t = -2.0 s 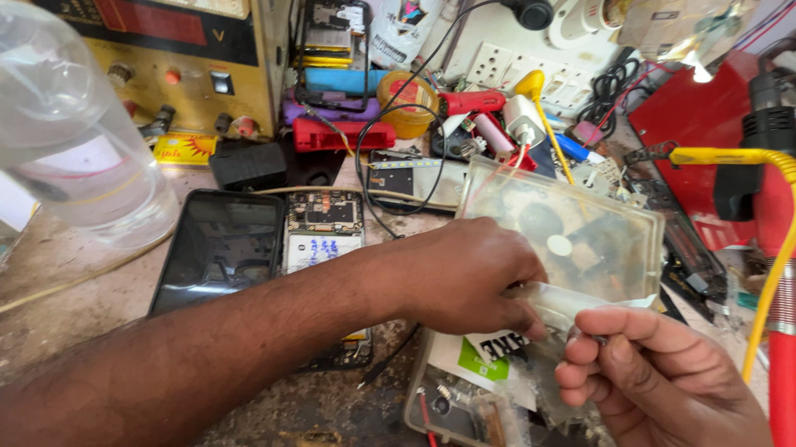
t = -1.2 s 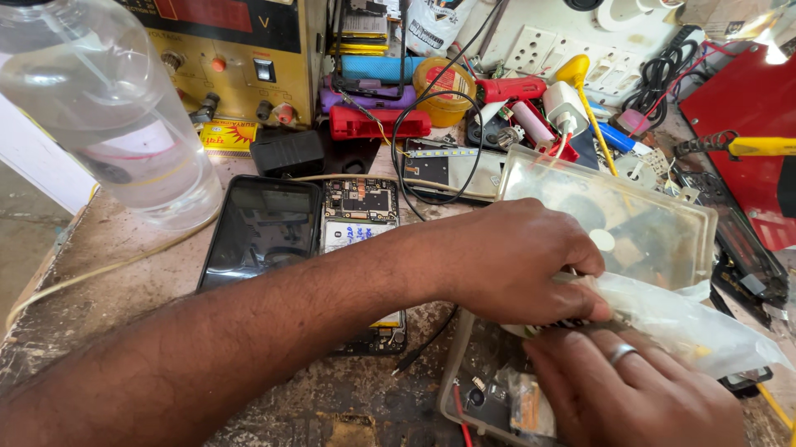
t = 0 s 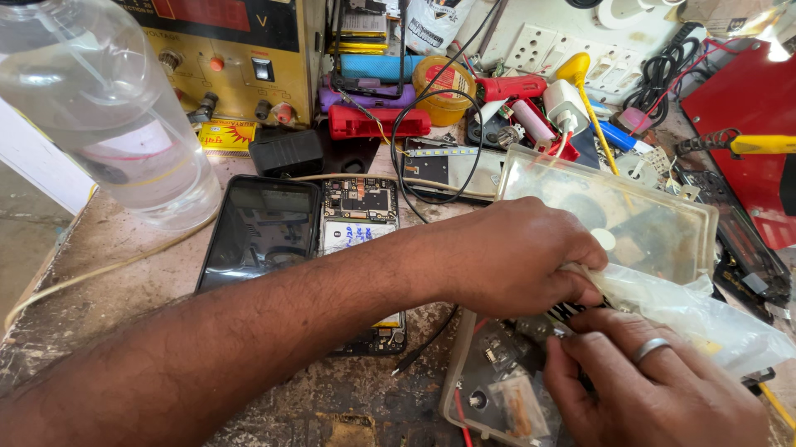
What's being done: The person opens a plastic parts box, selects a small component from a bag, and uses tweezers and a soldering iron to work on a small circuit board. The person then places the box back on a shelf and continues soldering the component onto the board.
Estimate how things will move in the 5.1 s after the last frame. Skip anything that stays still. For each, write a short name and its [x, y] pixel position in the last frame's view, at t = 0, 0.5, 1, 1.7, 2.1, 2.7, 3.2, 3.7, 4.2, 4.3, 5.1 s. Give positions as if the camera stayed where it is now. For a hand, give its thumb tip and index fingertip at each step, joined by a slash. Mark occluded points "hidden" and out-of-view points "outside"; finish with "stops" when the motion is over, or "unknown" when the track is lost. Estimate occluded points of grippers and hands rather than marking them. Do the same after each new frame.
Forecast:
bunch of small plastic parts bags: [659, 313] [652, 315] [668, 302] [689, 312] [693, 311] [707, 309] [703, 311] [705, 304] [708, 302] [709, 304] [686, 319]
left hand: [590, 302]/[593, 271] [584, 308]/[599, 268] [557, 346]/[606, 270] [529, 400]/[609, 290] [530, 394]/[630, 261] [582, 433]/[631, 256] [570, 382]/[630, 259] [567, 402]/[628, 255] [589, 378]/[643, 251] [580, 383]/[642, 252] [579, 391]/[625, 266]
right hand: [568, 345]/[584, 339] [538, 407]/[549, 353] [570, 361]/[608, 347] [572, 412]/[579, 344] [577, 398]/[585, 356] [622, 409]/[609, 347] [644, 438]/[625, 360] [635, 430]/[618, 347] [619, 384]/[618, 346] [619, 390]/[615, 344] [713, 437]/[631, 366]

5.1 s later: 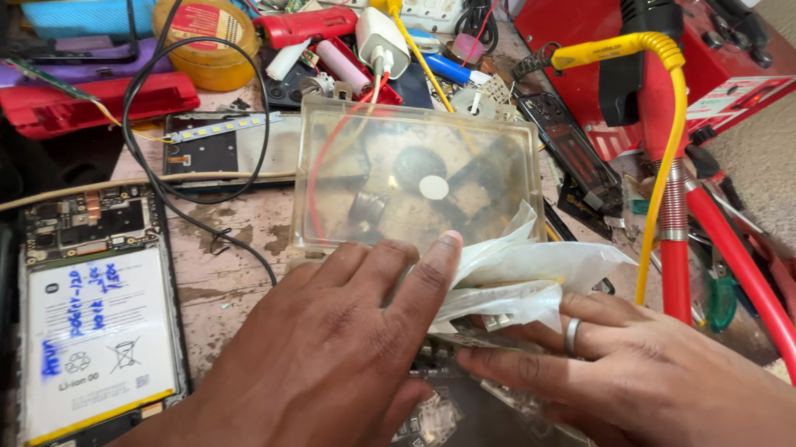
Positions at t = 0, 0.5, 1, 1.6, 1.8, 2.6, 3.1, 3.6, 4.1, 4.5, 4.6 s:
bunch of small plastic parts bags: [516, 283] [515, 285] [502, 278] [515, 294] [508, 324] [541, 386] hidden hidden hidden hidden hidden
clear strip of small metal components: hidden hidden hidden hidden [541, 417] [578, 369] [606, 333] [562, 377] [609, 406] [593, 405] [593, 409]
left hand: [418, 401]/[442, 241] [410, 404]/[440, 244] [431, 371]/[433, 248] [408, 328]/[416, 264] [385, 340]/[402, 278] [446, 412]/[489, 352] outside/[579, 326] [538, 413]/[537, 378] outside/[597, 428] outside/[575, 419] outside/[578, 427]
right hand: [557, 397]/[470, 352] [563, 419]/[481, 369] [563, 408]/[514, 349] [556, 409]/[539, 381] [592, 440]/[579, 396] [617, 376]/[637, 343] [635, 373]/[634, 343] [593, 426]/[623, 364] [567, 398]/[684, 341] [557, 398]/[717, 350] [559, 401]/[715, 350]

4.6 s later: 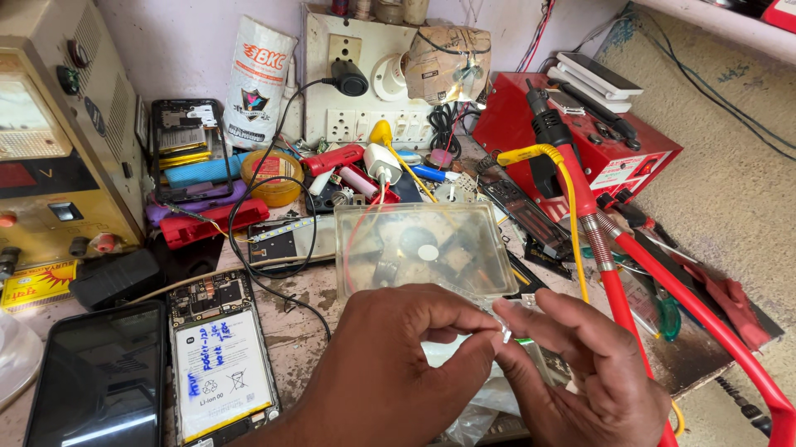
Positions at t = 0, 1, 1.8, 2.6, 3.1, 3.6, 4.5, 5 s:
clear strip of small metal components: [501, 329] [500, 337] [499, 340] [494, 333] [492, 328] [486, 309] [465, 281] [454, 278]
tiny metal connector component: hidden hidden hidden hidden hidden hidden [501, 308] [559, 313]
left hand: [489, 347]/[490, 331] [484, 350]/[480, 347] [484, 351]/[481, 347] [478, 346]/[465, 333] [473, 353]/[462, 345] [470, 373]/[472, 320] [446, 311]/[447, 299] [441, 298]/[438, 286]
right hand: [498, 345]/[552, 294] [493, 347]/[546, 297] [493, 348]/[547, 300] [512, 347]/[528, 313] [514, 336]/[522, 314] [501, 329]/[499, 294] [517, 321]/[523, 285] [579, 319]/[588, 296]

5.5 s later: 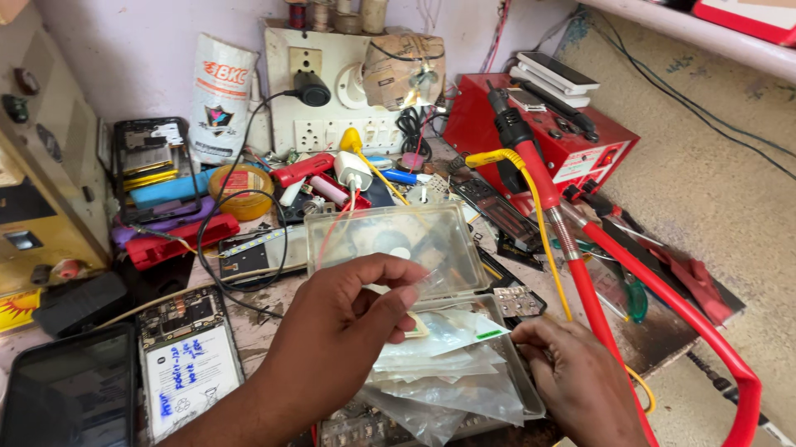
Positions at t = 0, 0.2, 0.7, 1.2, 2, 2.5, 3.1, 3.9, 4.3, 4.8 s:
clear plastic parts box with hinged lid: [429, 304] [429, 304] [429, 304] [429, 304] [429, 304] [401, 310] [422, 344] [430, 352] [433, 328] [417, 320]
bunch of small plastic parts bags: [442, 366] [442, 366] [442, 366] [453, 334] [432, 343] [414, 365] [414, 365] hidden hidden hidden
clear strip of small metal components: [429, 278] [453, 286] [503, 303] [489, 398] hidden hidden hidden hidden hidden hidden
left hand: [410, 295]/[422, 283] [419, 320]/[429, 286] [435, 434]/[430, 304] [425, 349]/[407, 342] [431, 418]/[457, 356] [357, 270]/[313, 235] [268, 222]/[345, 259] [344, 392]/[299, 301] [336, 364]/[292, 267] [335, 345]/[281, 262]
right hand: [524, 347]/[520, 334] [542, 331]/[537, 299] [535, 311]/[536, 288] [516, 397]/[525, 398] [464, 416]/[462, 326] [451, 385]/[448, 321] [540, 345]/[534, 298] [523, 376]/[559, 321] [525, 359]/[557, 295] [521, 347]/[527, 299]

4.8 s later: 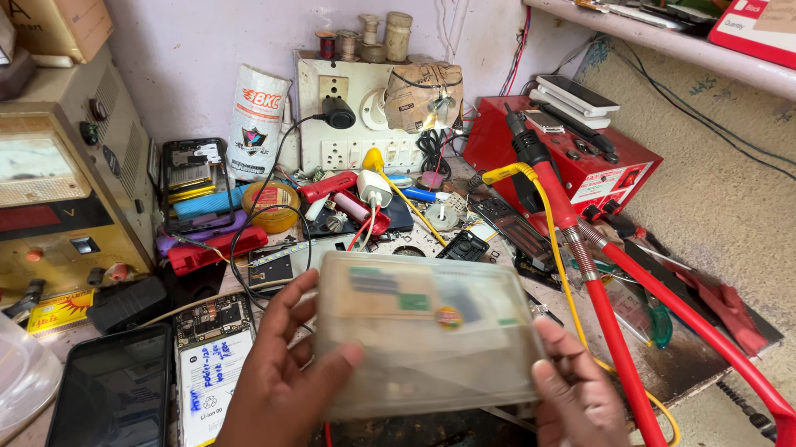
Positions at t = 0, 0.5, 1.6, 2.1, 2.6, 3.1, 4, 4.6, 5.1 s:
clear plastic parts box with hinged lid: [425, 335] [416, 330] [503, 242] [571, 252] [753, 152] hidden outside hidden hidden
left hand: [354, 360]/[308, 281] [330, 357]/[298, 275] [420, 202]/[415, 195] [474, 257]/[468, 150] [556, 161]/[566, 77] unknown
right hand: [536, 373]/[543, 324] [519, 366]/[521, 303] [567, 295]/[607, 224] [658, 280]/[686, 234] outside unknown

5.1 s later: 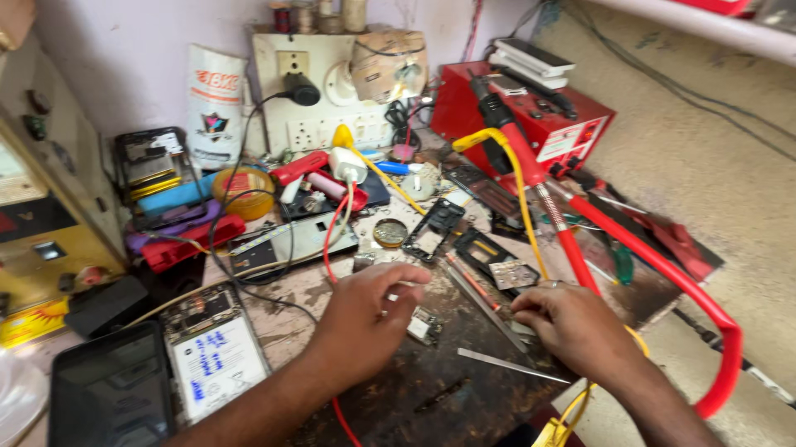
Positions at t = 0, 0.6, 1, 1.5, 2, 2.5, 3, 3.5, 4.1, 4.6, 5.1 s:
tiny metal connector component: hidden [405, 352] [422, 368] [425, 370] hidden hidden hidden hidden [420, 316] [431, 299] [475, 278]
yellow soldering iron: [468, 142] [468, 142] [468, 142] [523, 151] [539, 182] [581, 142] [529, 138] [523, 157] stops
left hand: [418, 293]/[426, 278] [399, 365]/[412, 340] [417, 379]/[423, 362] [423, 384]/[418, 364] [420, 380]/[412, 370] [410, 365]/[403, 350] [416, 384]/[412, 368] [411, 365]/[406, 352] [409, 336]/[413, 327] [421, 307]/[428, 299] [464, 281]/[472, 271]
right hand: [519, 317]/[515, 303] [438, 372]/[426, 356] [528, 291]/[524, 269] [511, 150]/[514, 154] [546, 173]/[551, 175] [583, 133]/[583, 143] [516, 144]/[523, 142] [478, 236]/[477, 221] [431, 249]/[423, 241] [427, 256]/[430, 249] [423, 257]/[422, 250]

